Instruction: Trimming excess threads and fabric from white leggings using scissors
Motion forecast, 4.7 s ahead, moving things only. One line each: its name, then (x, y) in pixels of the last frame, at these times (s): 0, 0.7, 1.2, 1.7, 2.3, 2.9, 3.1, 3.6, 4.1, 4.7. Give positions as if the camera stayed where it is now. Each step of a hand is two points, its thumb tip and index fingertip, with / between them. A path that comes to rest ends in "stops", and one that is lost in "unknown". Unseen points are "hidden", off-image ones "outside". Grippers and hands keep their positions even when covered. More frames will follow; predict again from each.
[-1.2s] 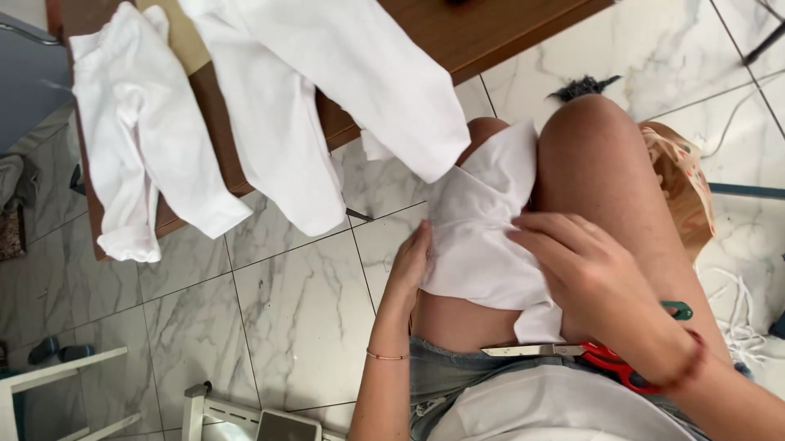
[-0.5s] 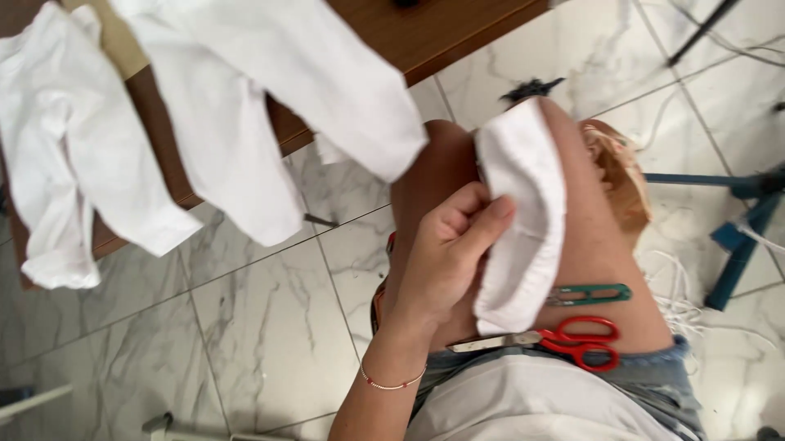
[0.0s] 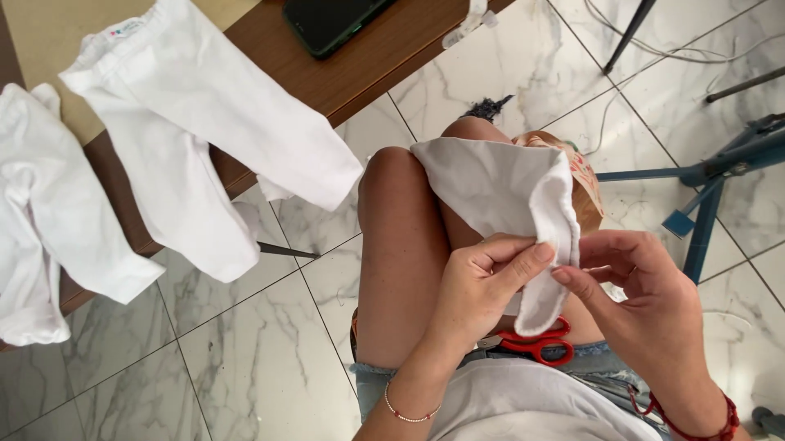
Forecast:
white leggings: (515, 208) (512, 214) (502, 207) (504, 207) (508, 208) (532, 222) (532, 225) (503, 225) stops
green thread snips: hidden hidden hidden (636, 281) (576, 278) (676, 291) (679, 292) (681, 285) (628, 307) (629, 305)
left hand: (545, 250)/(556, 254) (531, 249)/(540, 250) (517, 242)/(525, 249) (519, 243)/(525, 249) (530, 252)/(534, 255) (535, 255)/(546, 245) (566, 278)/(564, 246) (588, 296)/(571, 288) (588, 300)/(567, 300) (584, 301)/(566, 299)
right hand: (561, 278)/(584, 252) (608, 250)/(606, 266) (540, 286)/(548, 285) (643, 287)/(610, 275) (587, 293)/(587, 308) (603, 292)/(652, 320) (603, 296)/(653, 319) (664, 309)/(661, 292) (617, 319)/(627, 326) (623, 319)/(630, 324)

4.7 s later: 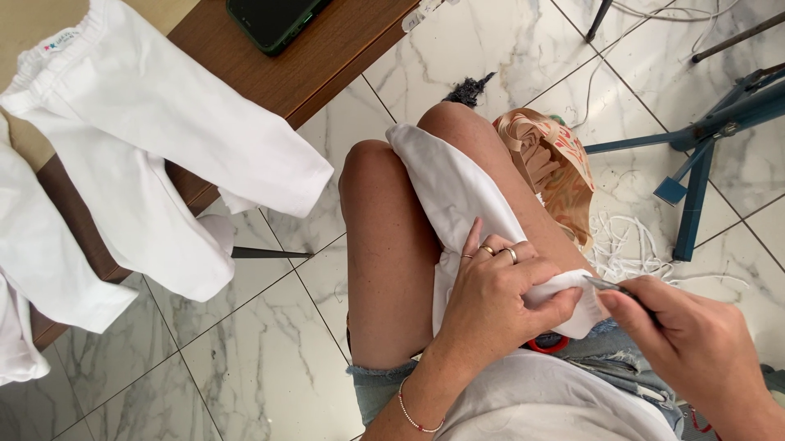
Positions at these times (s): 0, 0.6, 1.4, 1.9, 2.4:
white leggings: (481, 220) (471, 205) (447, 236) (443, 245) (425, 244)
green thread snips: (618, 290) (691, 261) (613, 217) (634, 274) (609, 263)
left hand: (571, 292)/(552, 290) (568, 259)/(573, 253) (398, 275)/(415, 270) (563, 256)/(538, 239) (522, 244)/(516, 235)
right hand: (615, 303)/(622, 306) (691, 270)/(674, 294) (578, 208)/(600, 227) (575, 263)/(624, 291) (564, 243)/(609, 272)

